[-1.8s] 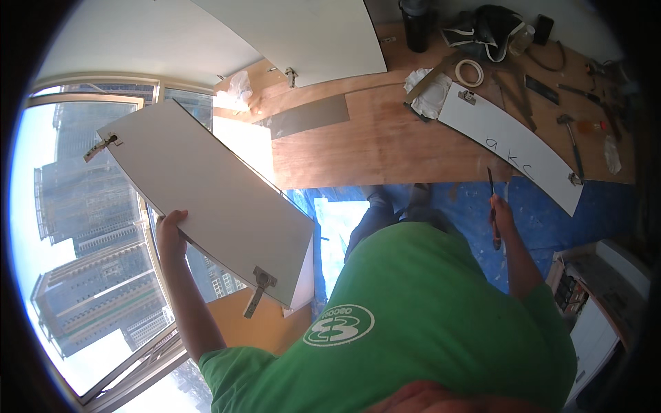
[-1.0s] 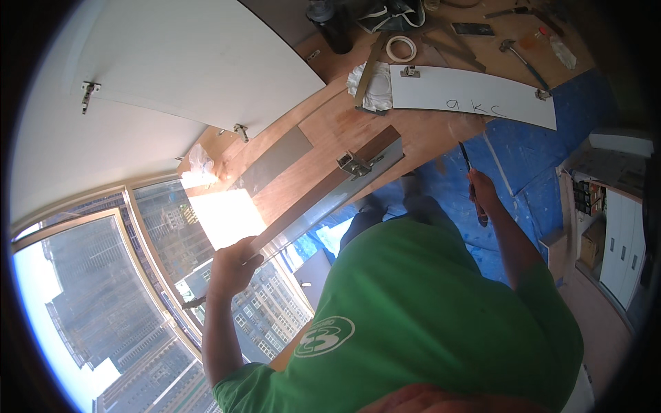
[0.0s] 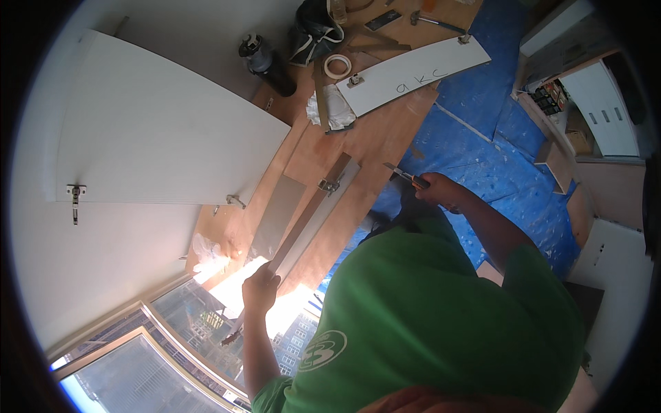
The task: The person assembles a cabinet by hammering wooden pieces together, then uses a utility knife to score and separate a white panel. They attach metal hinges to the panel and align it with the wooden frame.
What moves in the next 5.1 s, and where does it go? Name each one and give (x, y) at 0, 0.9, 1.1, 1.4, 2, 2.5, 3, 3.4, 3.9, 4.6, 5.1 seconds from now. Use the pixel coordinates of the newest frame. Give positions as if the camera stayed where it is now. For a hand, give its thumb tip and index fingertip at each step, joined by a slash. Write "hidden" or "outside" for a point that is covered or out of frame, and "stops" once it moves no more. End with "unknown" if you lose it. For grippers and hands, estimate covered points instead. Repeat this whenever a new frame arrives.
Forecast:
white cabinet door panel with two metal hinges: (305, 227) (307, 230) (319, 216) (323, 212) stops
utility knife with dark handle: (418, 182) (433, 185) (410, 182) (387, 179) (379, 179) (378, 178) (387, 182) (375, 175) (388, 184) (376, 177) (390, 182)
left hand: (276, 280)/(270, 266) (324, 208)/(313, 177) (327, 201)/(310, 172) (320, 205)/(313, 187) stops
right hand: (417, 198)/(416, 191) (428, 180)/(430, 190) (406, 184)/(405, 182) (386, 187)/(381, 178) (378, 185)/(373, 178) (380, 183)/(376, 176) (389, 189)/(385, 182) (376, 181)/(373, 175) (388, 189)/(384, 181) (377, 182)/(374, 175) (391, 187)/(387, 180)

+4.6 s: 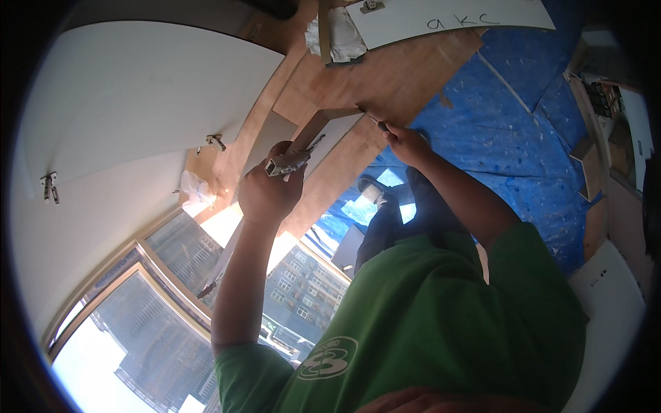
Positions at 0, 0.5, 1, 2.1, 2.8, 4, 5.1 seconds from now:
white cabinet door panel with two metal hinges: (299, 170) (302, 172) (301, 169) (301, 169) (289, 178) (260, 222) (273, 210)
utility knife with dark handle: (384, 128) (401, 138) (384, 128) (385, 75) stops
left hand: (300, 164)/(289, 146) (302, 165)/(289, 146) (300, 164)/(288, 146) (300, 162)/(292, 145) (296, 161)/(282, 152) (304, 162)/(279, 137) outside
right hand: (386, 133)/(385, 123) (402, 143)/(399, 132) (387, 135)/(385, 125) (377, 110)/(377, 105) (415, 146)/(416, 146) (339, 135)/(306, 108) (367, 133)/(336, 100)

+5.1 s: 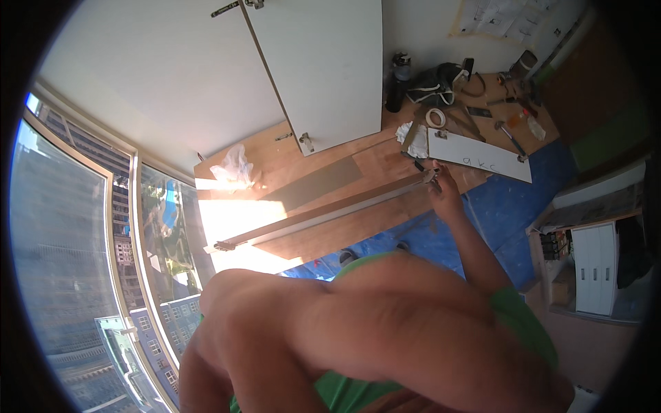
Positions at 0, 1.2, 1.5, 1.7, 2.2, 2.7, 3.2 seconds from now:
white cabinet door panel with two metal hinges: (330, 211) (346, 209) (336, 207) (329, 204) (338, 212) (337, 207) (343, 207)
left hand: outside (263, 302)/(339, 236) (325, 212)/(316, 192) (314, 215)/(305, 207) (324, 224)/(313, 220) (331, 214)/(317, 206) (316, 197)/(308, 204)
right hand: (432, 189)/(436, 160) (436, 187)/(438, 161) (435, 184)/(437, 158) (431, 181)/(435, 155) (436, 181)/(440, 154) (443, 175)/(450, 148) (453, 173)/(452, 178)

